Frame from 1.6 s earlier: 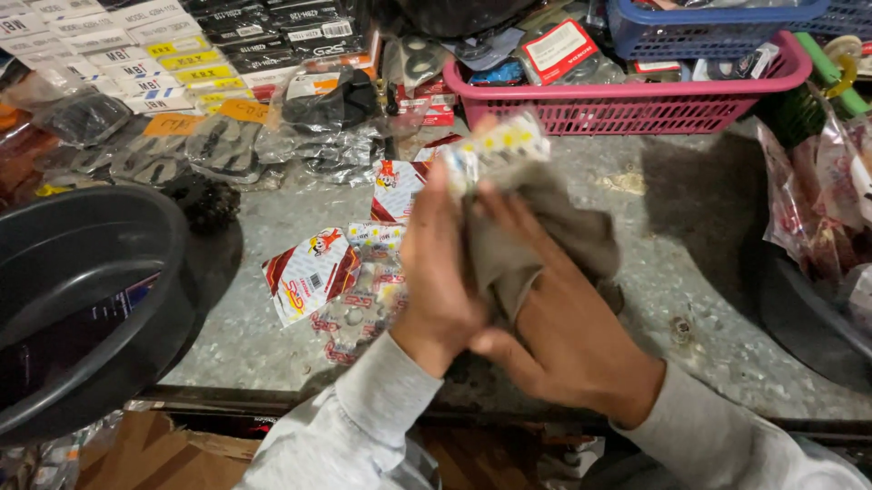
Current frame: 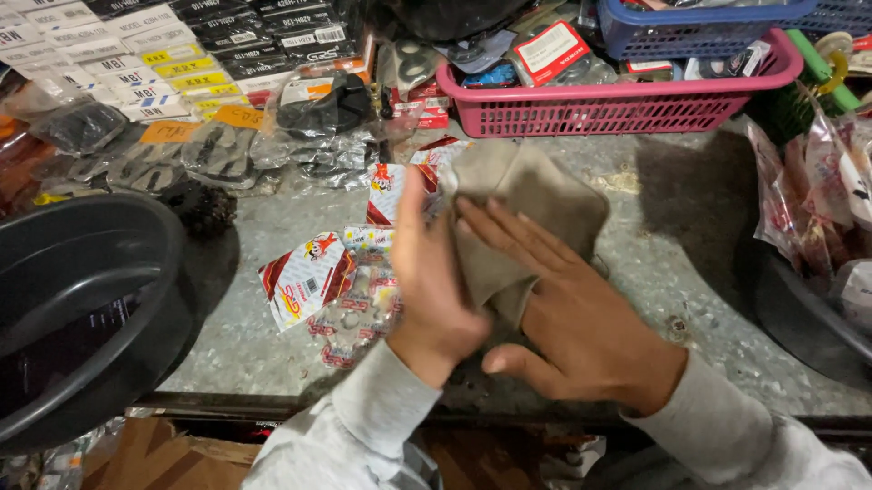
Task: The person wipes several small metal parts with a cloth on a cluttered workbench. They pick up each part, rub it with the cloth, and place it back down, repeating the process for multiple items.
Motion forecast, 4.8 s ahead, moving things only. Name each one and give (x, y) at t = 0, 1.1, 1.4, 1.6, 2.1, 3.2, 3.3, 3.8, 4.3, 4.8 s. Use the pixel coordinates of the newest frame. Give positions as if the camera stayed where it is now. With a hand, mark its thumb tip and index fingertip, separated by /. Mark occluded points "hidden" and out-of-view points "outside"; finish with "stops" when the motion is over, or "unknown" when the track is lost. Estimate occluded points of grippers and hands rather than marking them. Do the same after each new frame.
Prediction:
grey-brown wiping cloth: (529, 211) (530, 223) (547, 194) (532, 229) (528, 202) (544, 194) (532, 234) (532, 232) (547, 195) (512, 225)
part packet with white, yellow and blue label: (447, 174) (452, 190) hidden hidden hidden hidden hidden hidden (489, 220) (458, 191)
left hand: (483, 236)/(437, 179) (432, 182)/(514, 169) (504, 205)/(551, 194) (464, 193)/(507, 180) (497, 207)/(539, 174) (506, 211)/(559, 190) (510, 214)/(563, 197) (495, 204)/(554, 185) (474, 198)/(532, 183) (412, 191)/(453, 161)
right hand: (483, 359)/(514, 327) (490, 337)/(485, 254) (515, 263)/(534, 138) (486, 349)/(480, 265) (494, 278)/(508, 161) (505, 277)/(521, 156) (500, 301)/(507, 173) (502, 303)/(515, 167) (507, 262)/(539, 150) (478, 320)/(491, 256)

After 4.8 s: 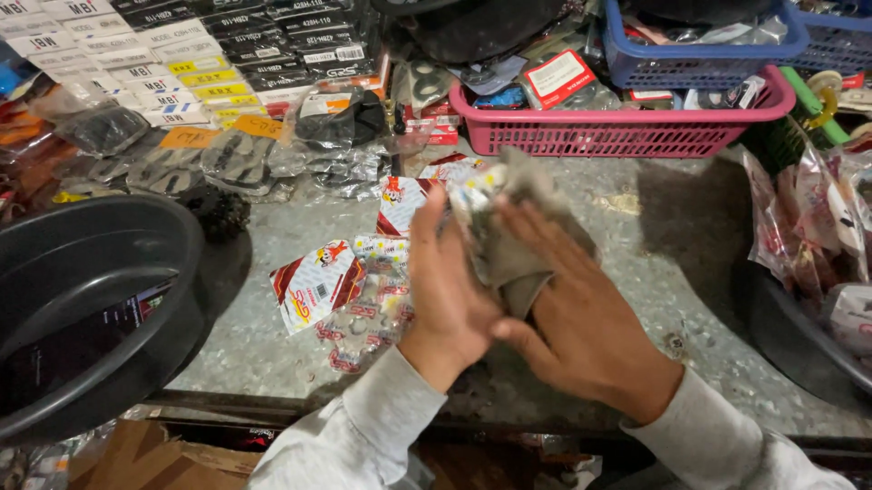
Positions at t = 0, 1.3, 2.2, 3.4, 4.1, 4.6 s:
grey-brown wiping cloth: (529, 238) (525, 235) (567, 229) (584, 237) (565, 211) (542, 231)
part packet with white, yellow and blue label: (477, 204) (478, 195) (515, 223) (551, 188) (546, 193) hidden
left hand: (434, 203)/(474, 176) (484, 242)/(471, 195) (535, 247)/(531, 217) (532, 231)/(531, 174) (527, 226)/(561, 199) (508, 211)/(569, 211)
right hand: (495, 328)/(506, 268) (489, 361)/(487, 283) (565, 231)/(559, 227) (607, 221)/(600, 213) (546, 276)/(559, 169) (526, 300)/(531, 193)

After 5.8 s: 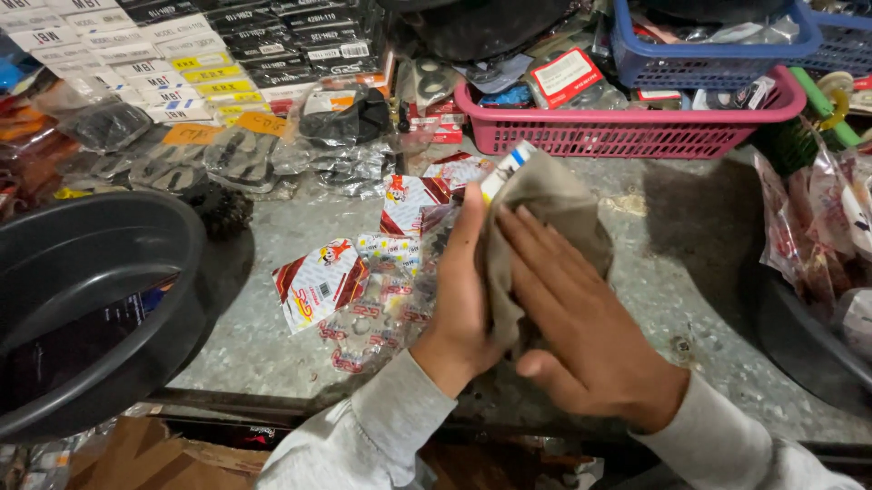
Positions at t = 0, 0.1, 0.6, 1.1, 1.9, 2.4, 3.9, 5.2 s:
grey-brown wiping cloth: (548, 225) (551, 225) (573, 226) (581, 208) (568, 229) (573, 233) hidden (620, 240)
part packet with white, yellow and blue label: (501, 177) (524, 169) (507, 199) (539, 224) (508, 198) (508, 200) hidden hidden
sprocket packet with red and white label: (435, 245) (435, 245) (435, 245) (435, 245) (435, 245) (435, 245) (435, 245) (561, 200)
left hand: (476, 192)/(547, 185) (481, 198)/(553, 193) (465, 186)/(543, 172) (496, 195)/(589, 191) (470, 185)/(554, 185) (458, 184)/(538, 177) outside (507, 177)/(516, 190)
right hand: (524, 354)/(496, 237) (519, 348)/(500, 233) (520, 320)/(535, 204) (549, 285)/(571, 168) (522, 340)/(526, 215) (526, 317)/(542, 209) (567, 305)/(546, 272) (677, 195)/(612, 192)

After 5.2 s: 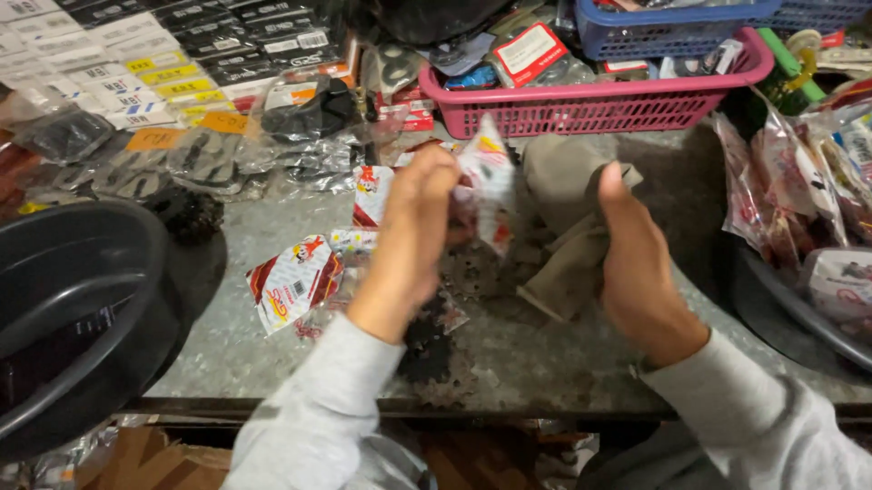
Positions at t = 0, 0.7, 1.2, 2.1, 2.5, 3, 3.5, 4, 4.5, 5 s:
grey-brown wiping cloth: (572, 225) (553, 173) (517, 204) (530, 170) (554, 165) (543, 178) (537, 173) (541, 175) (529, 188) (538, 197)
sprocket packet with red and white label: (480, 191) (491, 212) (501, 147) (488, 159) (514, 198) (528, 127) (506, 185) (510, 161) (514, 137) (489, 170)
left hand: (455, 170)/(465, 182) (456, 173)/(535, 171) (424, 166)/(510, 168) (413, 158)/(498, 137) (467, 165)/(558, 156) (465, 176)/(537, 165) (462, 177)/(525, 162) (480, 184)/(524, 179) (467, 179)/(523, 169) (442, 189)/(472, 159)
right hand: (619, 177)/(562, 178) (490, 254)/(515, 168) (460, 305)/(465, 212) (491, 261)/(521, 158) (506, 232)/(540, 134) (480, 288)/(488, 177) (507, 243)/(539, 137) (494, 265)/(510, 162) (483, 300)/(494, 189) (471, 287)/(501, 186)

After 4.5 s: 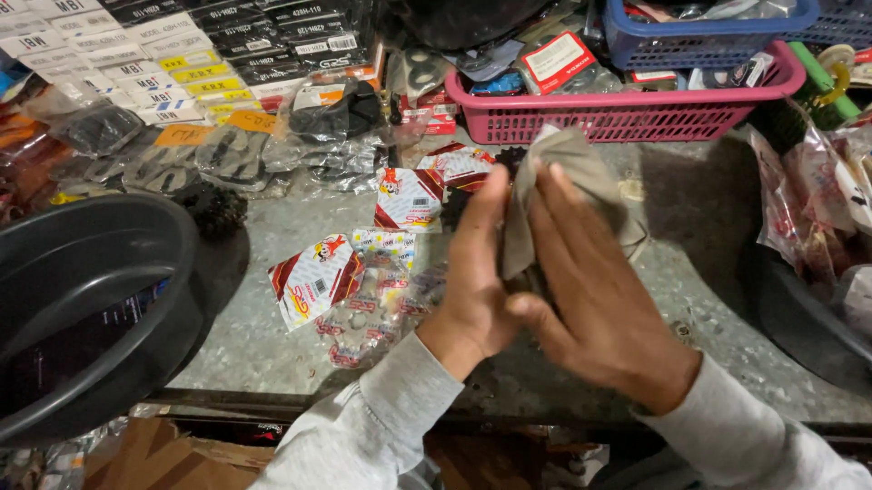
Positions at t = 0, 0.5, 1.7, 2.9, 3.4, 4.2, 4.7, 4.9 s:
grey-brown wiping cloth: (565, 191) (572, 199) (586, 180) (592, 184) (567, 223) (582, 208) (564, 219) (582, 195)
sprocket packet with red and white label: (542, 139) (513, 172) (526, 194) (538, 231) (566, 170) (532, 167) (512, 165) (510, 165)
left hand: (500, 179)/(558, 171) (471, 189)/(500, 159) (497, 180)/(562, 172) (537, 199)/(586, 178) (501, 188)/(570, 193) (513, 197)/(565, 186) (465, 179)/(530, 172) (505, 197)/(572, 199)
right hand: (514, 302)/(527, 190) (501, 289)/(533, 188) (538, 253)/(567, 159) (552, 257)/(561, 165) (515, 332)/(514, 219) (519, 302)/(524, 194) (496, 341)/(491, 222) (522, 282)/(523, 184)

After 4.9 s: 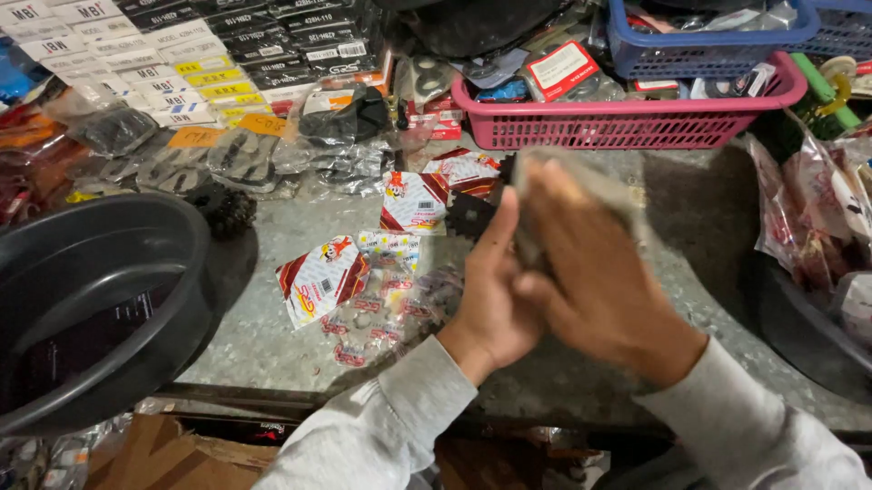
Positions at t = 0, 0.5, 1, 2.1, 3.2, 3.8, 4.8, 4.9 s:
grey-brown wiping cloth: (583, 197) (563, 219) (575, 198) (581, 192) (596, 230) (554, 198) (565, 216) (586, 191)
sprocket packet with red and white label: (515, 168) (511, 165) (501, 181) hidden (546, 212) (505, 205) hidden hidden
left hand: (509, 199)/(574, 202) (463, 179)/(525, 174) (453, 178)/(518, 160) (510, 197)/(570, 195) (508, 192)/(558, 188) (472, 190)/(527, 174) (486, 189)/(566, 189) (518, 197)/(582, 193)
right hand: (525, 281)/(527, 186) (497, 321)/(508, 216) (521, 288)/(536, 187) (518, 278)/(541, 178) (583, 235)/(583, 212) (509, 278)/(550, 181) (510, 324)/(520, 210) (527, 284)/(545, 184)

